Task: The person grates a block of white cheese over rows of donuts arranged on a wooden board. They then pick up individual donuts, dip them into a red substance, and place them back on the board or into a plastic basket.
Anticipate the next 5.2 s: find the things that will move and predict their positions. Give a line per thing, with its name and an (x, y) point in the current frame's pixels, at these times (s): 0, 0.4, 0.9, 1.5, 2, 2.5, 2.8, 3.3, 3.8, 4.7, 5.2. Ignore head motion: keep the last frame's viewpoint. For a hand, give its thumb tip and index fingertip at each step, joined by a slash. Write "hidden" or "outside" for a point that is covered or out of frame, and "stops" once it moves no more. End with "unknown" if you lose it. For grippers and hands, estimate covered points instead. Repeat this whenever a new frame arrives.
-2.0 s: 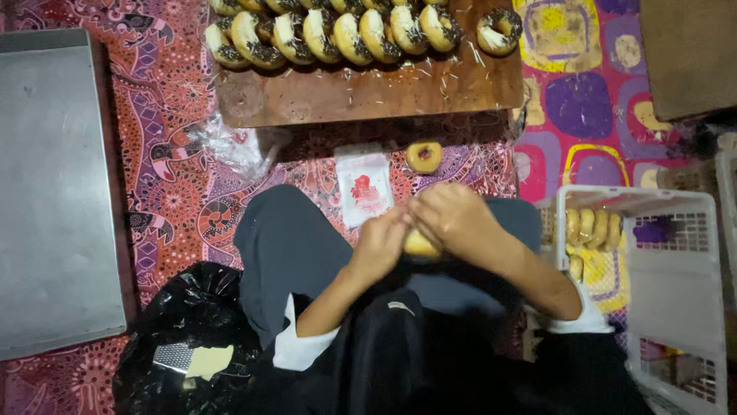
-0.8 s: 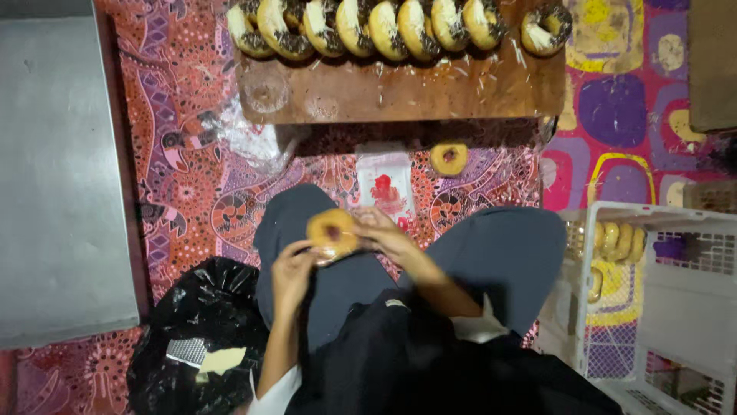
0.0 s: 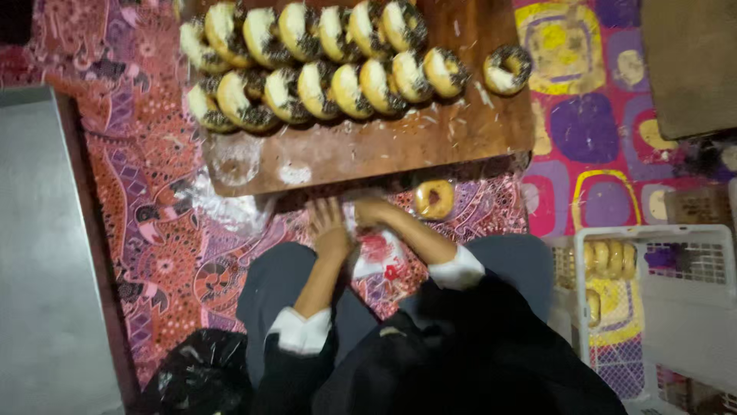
donut in clear wrapper: (434, 198) (434, 198) (434, 198) (434, 198) (434, 198) (434, 198) (434, 198) (434, 198) (479, 218) hidden hidden
chocolate and cheese donut: (507, 70) (507, 70) (514, 79) (417, 215) (448, 310) (447, 357) (384, 328) (404, 245) (486, 234) hidden hidden
clear plastic bag with red logo: (366, 236) (333, 236) (352, 213) (403, 202) (441, 293) (440, 346) (383, 328) (403, 246) (481, 236) hidden hidden
clear plastic bag with red logo: hidden hidden hidden hidden hidden hidden hidden hidden hidden (374, 249) (391, 282)
left hand: (358, 232)/(331, 193) (314, 224)/(328, 212) (322, 205)/(336, 195) (407, 212)/(411, 203) (427, 274)/(437, 267) (442, 355)/(454, 330) (345, 301)/(348, 303) (385, 258)/(377, 246) (448, 258)/(443, 224) (364, 260)/(367, 243) (351, 242)/(373, 232)
right hand: (356, 231)/(347, 221) (469, 115)/(525, 90) (497, 95)/(551, 74) (434, 249)/(483, 199) (459, 281)/(448, 261) (434, 361)/(426, 338) (391, 282)/(381, 282) (414, 241)/(416, 235) (491, 238)/(481, 207) (491, 253)/(496, 215) (419, 269)/(423, 251)

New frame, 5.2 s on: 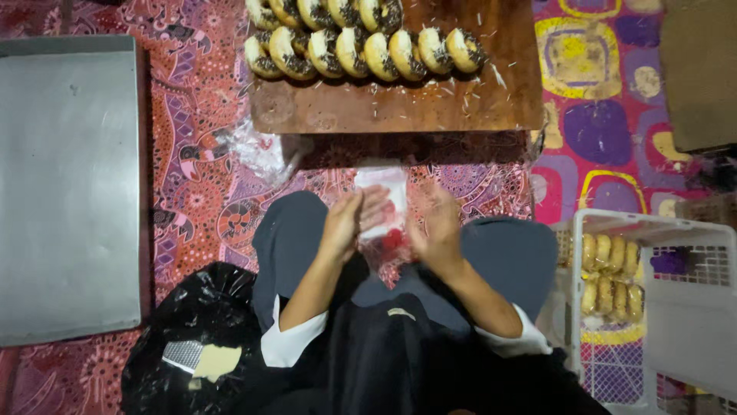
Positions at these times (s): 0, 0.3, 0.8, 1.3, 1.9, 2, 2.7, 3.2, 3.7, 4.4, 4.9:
chocolate and cheese donut: (465, 51) (465, 51) (477, 20) (478, 88) (398, 159) (408, 173) (407, 181) (413, 215) (413, 283) (304, 254) (425, 187)
clear plastic bag with red logo: (385, 234) (386, 241) (340, 147) (319, 179) (369, 154) (368, 158) (391, 162) (412, 204) (414, 283) (305, 258) (425, 187)
left hand: (355, 190)/(376, 189) (380, 200)/(396, 202) (317, 143)/(336, 141) (297, 181)/(312, 173) (355, 157)/(369, 149) (363, 163)/(367, 153) (387, 173)/(397, 168) (392, 198)/(398, 189) (415, 284)/(419, 278) (294, 276)/(289, 275) (369, 237)/(357, 196)
right hand: (410, 212)/(415, 191) (385, 238)/(386, 221) (465, 49)/(500, 34) (468, 123)/(527, 89) (403, 195)/(465, 138) (404, 194)/(470, 138) (408, 203)/(475, 145) (425, 189)/(425, 189) (475, 237)/(466, 189) (333, 251)/(336, 249) (422, 186)/(431, 174)

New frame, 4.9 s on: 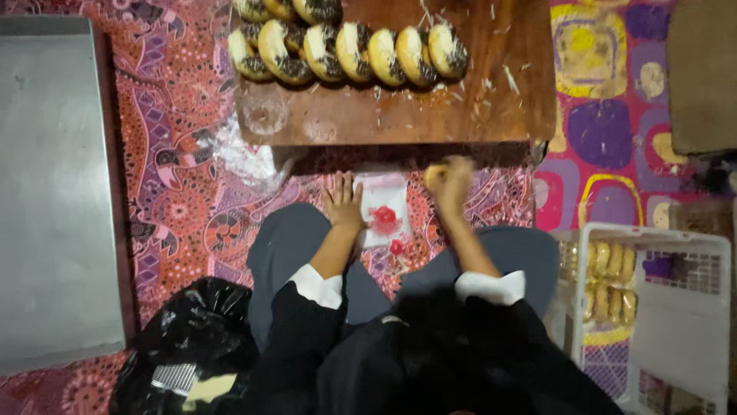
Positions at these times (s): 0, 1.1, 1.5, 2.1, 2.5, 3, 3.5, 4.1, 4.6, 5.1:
chocolate and cheese donut: (447, 51) (467, 32) (504, 98) (437, 177) (469, 199) (460, 204) (433, 199) (452, 311) (407, 307) (327, 252)
clear plastic bag with red logo: (436, 179) (447, 167) stops
clear plastic bag with red logo: hidden (322, 174) (343, 173) (387, 165) (402, 177) (437, 175) (425, 188) (452, 299) (405, 308) (327, 254)
left hand: (371, 226)/(359, 181) (291, 175)/(308, 170) (313, 172)/(327, 174) (355, 158)/(374, 151) (405, 169)/(394, 157) (417, 165)/(430, 158) (417, 174)/(431, 177) (423, 264)/(442, 261) (368, 248)/(386, 253) (309, 276)/(306, 263)
right hand: (431, 174)/(442, 161) (439, 48)/(511, 18) (480, 123)/(554, 102) (425, 208)/(508, 153) (452, 214)/(545, 161) (434, 212)/(534, 160) (451, 208)/(482, 167) (478, 251)/(483, 232) (402, 259)/(391, 251) (347, 257)/(351, 237)

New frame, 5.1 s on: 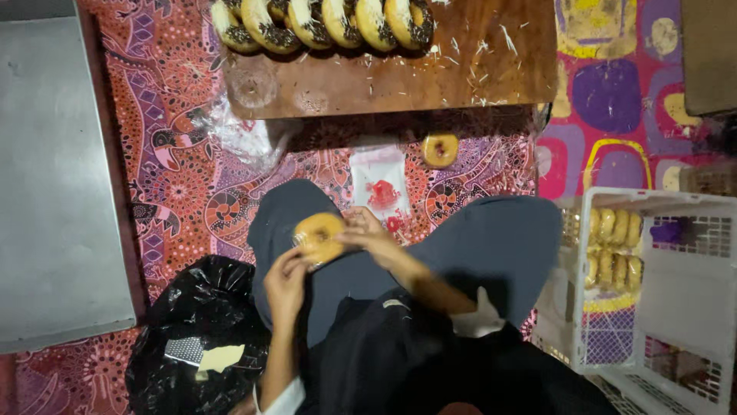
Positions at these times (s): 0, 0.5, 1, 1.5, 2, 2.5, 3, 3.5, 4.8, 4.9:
chocolate and cheese donut: (320, 237) (458, 145) stops
chocolate and cheese donut: (409, 20) (409, 20) (409, 20) (452, 63) (438, 96) (411, 195) (397, 160) (434, 246) (311, 226) (345, 217)
clear plastic bag with red logo: (320, 240) (457, 147) stops
clear plastic bag with red logo: hidden (372, 189) (363, 181) (312, 179) (337, 143) (366, 155) (384, 139) (421, 217) (305, 228) (339, 220)
left hand: (306, 264)/(303, 252) (368, 209)/(355, 164) (338, 170)/(349, 166) (291, 166)/(309, 154) (303, 142)/(325, 127) (357, 161)/(370, 146) (381, 150)/(397, 143) (402, 200)/(418, 198) (292, 250)/(286, 244) (321, 231)/(317, 226)
right hand: (342, 244)/(346, 225) (378, 187)/(372, 166) (379, 208)/(373, 186) (442, 94)/(485, 27) (413, 120)/(500, 89) (401, 202)/(482, 139) (396, 187)/(471, 126) (435, 208)/(431, 187) (333, 233)/(334, 233) (364, 214)/(362, 205)

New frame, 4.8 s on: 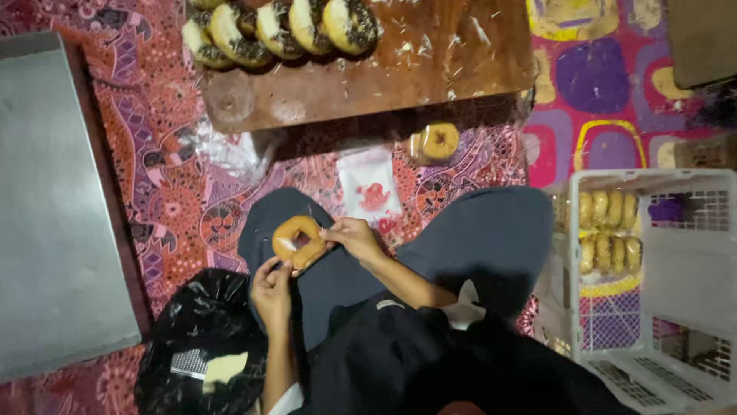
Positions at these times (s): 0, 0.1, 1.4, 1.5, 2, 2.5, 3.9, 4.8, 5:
chocolate and cheese donut: (420, 146) (420, 146) (613, 311) hidden hidden hidden hidden hidden hidden
chocolate and cheese donut: (439, 141) (439, 141) (608, 311) hidden hidden hidden hidden hidden hidden
chocolate and cheese donut: (299, 241) (331, 229) (576, 309) (588, 304) hidden hidden hidden hidden hidden
chocolate and cheese donut: (350, 25) (350, 25) (350, 25) (350, 25) (350, 25) (350, 25) (350, 25) (347, 19) (372, 70)
clear plastic bag with red logo: (438, 142) (438, 142) (606, 310) hidden hidden hidden hidden hidden hidden
clear plastic bag with red logo: (298, 243) (332, 232) (577, 309) (589, 304) hidden hidden hidden hidden hidden
clear plastic bag with red logo: hidden hidden hidden hidden (360, 232) (402, 202) (331, 218) (258, 159) (222, 179)
left hand: (287, 266)/(282, 261) (314, 244)/(312, 240) unknown
right hand: (326, 245)/(327, 245) (354, 223)/(352, 215) (577, 319)/(602, 304) (579, 306)/(606, 293) (364, 252)/(363, 240) (423, 181)/(422, 178) (349, 191)/(345, 204) (337, 39)/outside (380, 89)/(403, 14)

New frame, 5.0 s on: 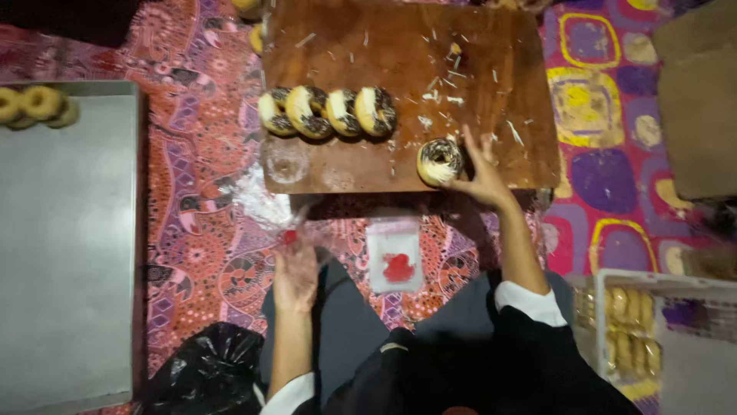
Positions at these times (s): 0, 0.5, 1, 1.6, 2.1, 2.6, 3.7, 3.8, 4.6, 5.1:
chocolate and cheese donut: (440, 163) (441, 204) (412, 243) (421, 264) (393, 230) (400, 229) (404, 247) (410, 252) (415, 262) (410, 258)
clear plastic bag with red logo: (295, 239) (351, 210) (393, 226) (420, 258) (390, 229) (396, 231) (401, 243) (407, 249) (413, 259) (407, 253)
left hand: (275, 249)/(297, 224) (320, 217)/(342, 200) (391, 236)/(402, 228) (387, 262)/(381, 242) (376, 234)/(396, 223) (380, 241)/(395, 221) (381, 247)/(399, 232) (388, 249)/(406, 235) (404, 264)/(407, 244) (411, 268)/(403, 249)
right hand: (444, 179)/(474, 123) (423, 219)/(501, 182) (408, 275)/(488, 218) (439, 241)/(433, 242) (442, 268)/(448, 253) (422, 273)/(423, 242) (425, 276)/(423, 268) (429, 275)/(424, 265) (437, 285)/(442, 276) (449, 291)/(454, 281)

